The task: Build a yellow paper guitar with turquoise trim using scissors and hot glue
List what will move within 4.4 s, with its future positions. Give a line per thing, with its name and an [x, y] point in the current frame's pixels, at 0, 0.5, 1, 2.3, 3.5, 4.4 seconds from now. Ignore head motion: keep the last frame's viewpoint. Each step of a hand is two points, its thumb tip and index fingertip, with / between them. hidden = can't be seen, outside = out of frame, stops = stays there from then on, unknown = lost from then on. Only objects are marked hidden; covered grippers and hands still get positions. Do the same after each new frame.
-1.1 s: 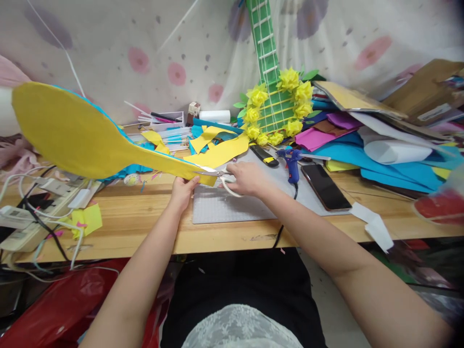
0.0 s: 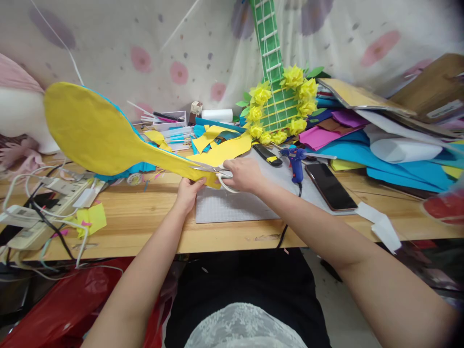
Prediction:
yellow paper guitar with turquoise trim: [113, 141] [112, 141] [111, 140] [115, 137] [103, 135] [115, 141]

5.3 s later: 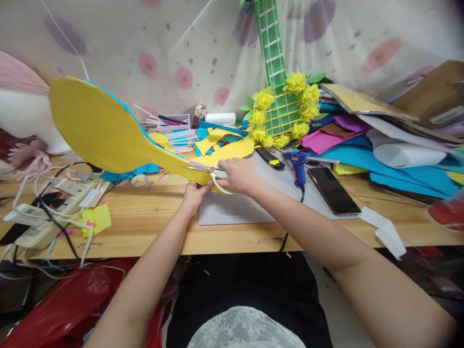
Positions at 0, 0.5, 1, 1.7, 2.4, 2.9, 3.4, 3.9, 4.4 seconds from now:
yellow paper guitar with turquoise trim: [119, 139] [125, 138] [122, 138] [125, 139] [128, 137] [124, 146] [167, 163] [161, 159] [166, 159]
white-handled scissors: [212, 172] [210, 172] [208, 171] [208, 171] [207, 169] [206, 166] [238, 162] [239, 162] [243, 164]
left hand: [216, 183]/[213, 177] [215, 184]/[212, 178] [216, 184]/[211, 176] [216, 184]/[212, 178] [216, 184]/[211, 176] [221, 183]/[215, 179] [240, 198]/[234, 198] [210, 164]/[213, 162] [214, 164]/[217, 162]
right hand: [211, 180]/[221, 170] [210, 180]/[220, 171] [208, 178]/[219, 170] [208, 177]/[220, 172] [206, 178]/[217, 168] [205, 175]/[215, 165] [236, 174]/[238, 165] [239, 173]/[241, 164] [244, 173]/[247, 164]

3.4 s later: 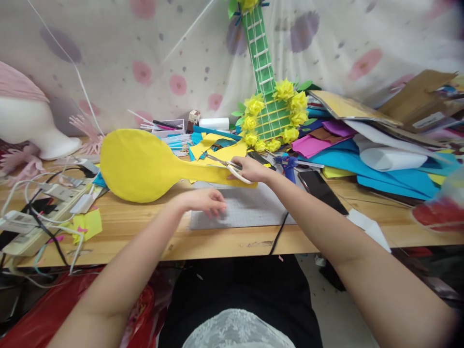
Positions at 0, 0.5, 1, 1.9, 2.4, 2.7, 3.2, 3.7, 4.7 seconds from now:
yellow paper guitar with turquoise trim: [160, 168] [153, 165] [159, 165] [160, 165] [161, 177] [160, 178] [157, 177] [158, 175] [154, 164]
white-handled scissors: [230, 166] [231, 167] [235, 169] [237, 170] [242, 171] [247, 176] [254, 173] [245, 173] [248, 165]
left hand: [230, 202]/[225, 202] [202, 168]/[205, 167] [207, 168]/[209, 166] [209, 169]/[214, 169] [179, 166]/[177, 149] [180, 166]/[176, 148] [179, 164]/[173, 146] [179, 162]/[173, 145] [235, 171]/[224, 172]
right hand: [228, 178]/[230, 169] [231, 178]/[233, 168] [236, 177]/[239, 168] [238, 178]/[241, 171] [240, 181]/[244, 173] [246, 187]/[254, 175] [254, 184]/[261, 173] [244, 182]/[252, 171] [249, 179]/[251, 171]

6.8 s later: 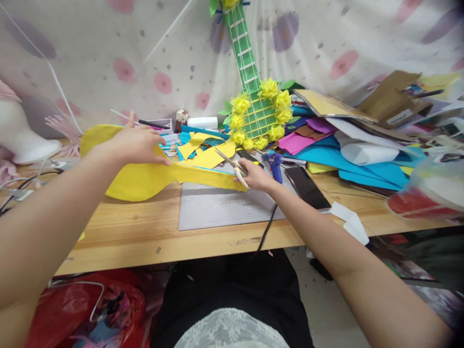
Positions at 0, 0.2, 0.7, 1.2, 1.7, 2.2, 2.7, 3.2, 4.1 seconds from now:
white-handled scissors: [235, 166] [233, 170] [224, 174] [221, 173] [219, 172] [227, 172] stops
left hand: [170, 159]/[166, 146] [156, 163]/[153, 149] stops
right hand: [235, 180]/[237, 172] [232, 183]/[237, 172] [224, 189]/[230, 171] [222, 187]/[227, 170] [222, 185]/[228, 172] [229, 183]/[235, 173] stops

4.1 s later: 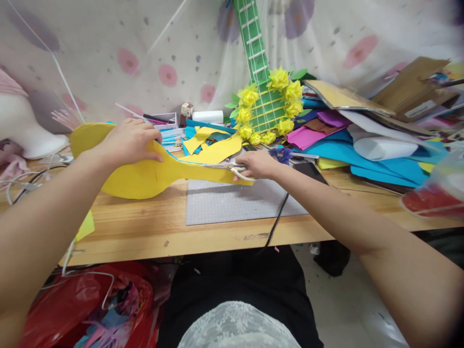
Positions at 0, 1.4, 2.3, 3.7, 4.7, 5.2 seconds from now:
white-handled scissors: [231, 168] [230, 168] [226, 168] [218, 167] [215, 167] [213, 167]
right hand: [234, 179]/[241, 169] [231, 180]/[236, 169] [226, 179]/[235, 169] [219, 179]/[228, 167] [216, 179]/[225, 166] [215, 177]/[223, 166]

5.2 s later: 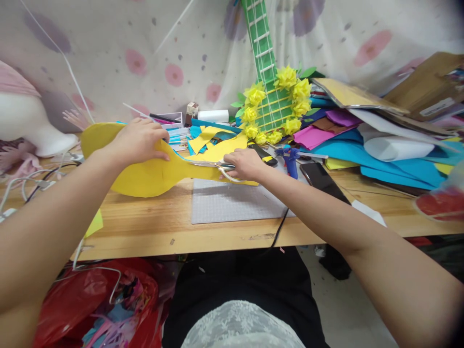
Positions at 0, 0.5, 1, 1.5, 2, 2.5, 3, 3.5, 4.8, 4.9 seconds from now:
white-handled scissors: [219, 166] [218, 166] [218, 166] [216, 166] [217, 166] [224, 148] [199, 140] [204, 135] [221, 166] [221, 166]
left hand: [169, 156]/[165, 143] [169, 156]/[165, 144] [169, 156]/[165, 143] [171, 154]/[166, 143] [171, 154]/[165, 143] [170, 154]/[166, 144] [172, 156]/[174, 145] [173, 155]/[175, 144] [172, 155]/[167, 143] [172, 154]/[168, 143]
right hand: [220, 176]/[228, 165] [222, 172]/[228, 165] [219, 176]/[227, 165] [218, 174]/[226, 165] [218, 174]/[226, 165] [221, 162]/[229, 157] [196, 162]/[200, 153] [198, 155]/[203, 147] [222, 180]/[230, 167] [221, 180]/[230, 166]

